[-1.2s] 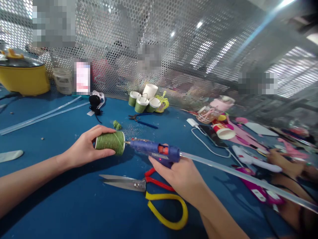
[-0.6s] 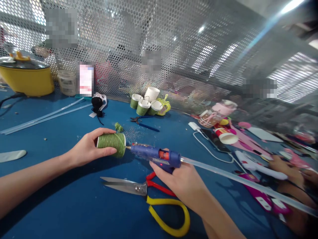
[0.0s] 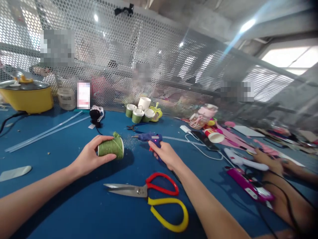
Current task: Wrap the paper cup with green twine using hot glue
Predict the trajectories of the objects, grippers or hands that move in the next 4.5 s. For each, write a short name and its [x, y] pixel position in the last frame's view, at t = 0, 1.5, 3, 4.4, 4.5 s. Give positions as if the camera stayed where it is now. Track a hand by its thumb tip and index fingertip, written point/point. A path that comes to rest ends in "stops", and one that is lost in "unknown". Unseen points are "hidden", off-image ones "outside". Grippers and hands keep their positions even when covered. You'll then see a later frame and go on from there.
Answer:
paper cup wrapped in green twine: [111, 148] [117, 159] [118, 162] [118, 162] [118, 159]
blue hot glue gun: [152, 139] hidden hidden [152, 152] [152, 152]
left hand: [115, 154]/[113, 140] [121, 167]/[119, 148] [119, 171]/[122, 148] [119, 170]/[124, 145] [119, 169]/[123, 146]
right hand: [149, 141]/[151, 150] [127, 141]/[127, 138] [129, 140]/[129, 141] [128, 164]/[116, 157] [140, 149]/[125, 149]

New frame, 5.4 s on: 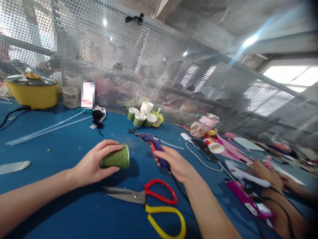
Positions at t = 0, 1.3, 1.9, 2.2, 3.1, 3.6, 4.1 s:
blue hot glue gun: [152, 141] [156, 159] stops
left hand: [116, 166]/[123, 148] [114, 159]/[121, 143] stops
right hand: [152, 151]/[153, 152] [152, 165]/[148, 166] [152, 161]/[148, 166] [152, 161]/[149, 165] [152, 162]/[147, 165] [151, 162]/[147, 166] [152, 166]/[146, 167]

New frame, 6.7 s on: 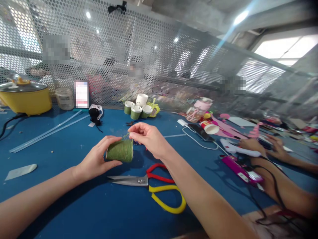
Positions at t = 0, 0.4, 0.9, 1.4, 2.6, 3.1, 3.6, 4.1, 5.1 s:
paper cup wrapped in green twine: [120, 151] [121, 153] [122, 154] [122, 155] [122, 156] [111, 139] [107, 138] [103, 134] [102, 129]
scissors with red and yellow handles: [147, 181] [147, 181] [147, 181] [147, 181] [147, 181] [147, 181] [147, 181] [148, 181] [160, 162]
left hand: [120, 160]/[122, 139] [122, 163]/[124, 144] [122, 165]/[124, 145] [122, 166]/[124, 145] [123, 177]/[123, 138] [116, 147]/[113, 133] [104, 137]/[115, 135] [101, 130]/[110, 130] [111, 138]/[103, 121]
right hand: [129, 134]/[130, 132] [130, 136]/[130, 133] [130, 137]/[130, 134] [130, 136]/[130, 134] [128, 142]/[128, 144] [152, 117]/[155, 122] [148, 124]/[149, 129] [151, 176]/[140, 166] [160, 172]/[150, 162]

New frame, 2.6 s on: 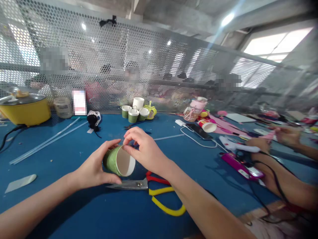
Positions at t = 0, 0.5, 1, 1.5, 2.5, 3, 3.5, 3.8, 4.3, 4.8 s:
paper cup wrapped in green twine: [120, 161] [108, 145] [105, 144] [101, 140] [99, 135] [97, 131] [101, 135] [109, 145] [111, 148] [112, 150]
scissors with red and yellow handles: [147, 185] [147, 185] [147, 185] [147, 184] [157, 163] [142, 157] stops
left hand: [122, 181]/[120, 142] [113, 152]/[111, 138] [101, 143]/[113, 140] [98, 136]/[108, 135] [109, 143]/[100, 127] [107, 140]/[94, 119] [110, 146]/[98, 123] [116, 159]/[106, 131] [117, 164]/[110, 133] [117, 167]/[111, 136]
right hand: [125, 146]/[125, 148] [147, 120]/[151, 124] [145, 127]/[146, 132] [151, 179]/[139, 169] [157, 174]/[148, 164] [146, 162]/[133, 160] [142, 158]/[131, 161] [141, 159]/[130, 159] [140, 163]/[131, 160] [138, 161]/[131, 160]

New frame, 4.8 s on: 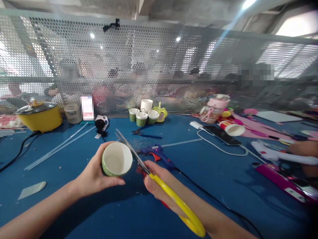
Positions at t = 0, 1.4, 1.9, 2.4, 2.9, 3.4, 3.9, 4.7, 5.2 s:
paper cup wrapped in green twine: [117, 160] [117, 157] [118, 157] [116, 157] [107, 152] [98, 142] [109, 154] [100, 143] [109, 163]
scissors with red and yellow handles: [148, 173] [150, 173] [151, 173] [151, 174] [152, 169] [151, 173] [144, 178] [144, 193] [145, 194]
left hand: [123, 180]/[115, 144] [123, 174]/[114, 143] [123, 174]/[114, 143] [122, 173]/[112, 143] [103, 151]/[113, 143] [94, 135]/[110, 137] [104, 144]/[120, 150] [95, 134]/[113, 137] [105, 148]/[125, 159]
right hand: [145, 176]/[138, 172] [149, 181]/[141, 173] [156, 186]/[138, 170] [149, 185]/[137, 169] [153, 175]/[141, 167] [167, 162]/[140, 181] [162, 168]/[132, 180] [150, 196]/[140, 183] [123, 154]/[123, 152]

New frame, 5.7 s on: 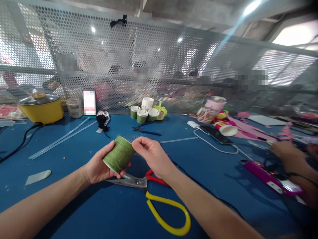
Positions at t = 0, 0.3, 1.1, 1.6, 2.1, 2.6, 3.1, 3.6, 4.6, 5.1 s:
paper cup wrapped in green twine: [119, 155] [120, 157] [122, 159] [119, 156] [150, 128] [149, 130] [132, 149] [132, 151] [131, 153] [127, 153]
small bundle of green twine: hidden hidden hidden hidden [106, 151] [105, 131] stops
left hand: [115, 141]/[130, 156] [118, 143]/[131, 160] [118, 145]/[132, 161] [116, 142]/[131, 163] [120, 141]/[112, 147] [111, 129]/[110, 125] [138, 161]/[132, 137] [138, 162]/[131, 139] [135, 165]/[132, 137] [129, 167]/[131, 142]
right hand: [133, 140]/[133, 149] [131, 141]/[134, 151] [133, 138]/[134, 151] [132, 142]/[133, 151] [166, 120]/[161, 129] [165, 121]/[159, 130] [149, 131]/[139, 145] [143, 136]/[140, 150] [136, 142]/[140, 153] [128, 156]/[132, 162]

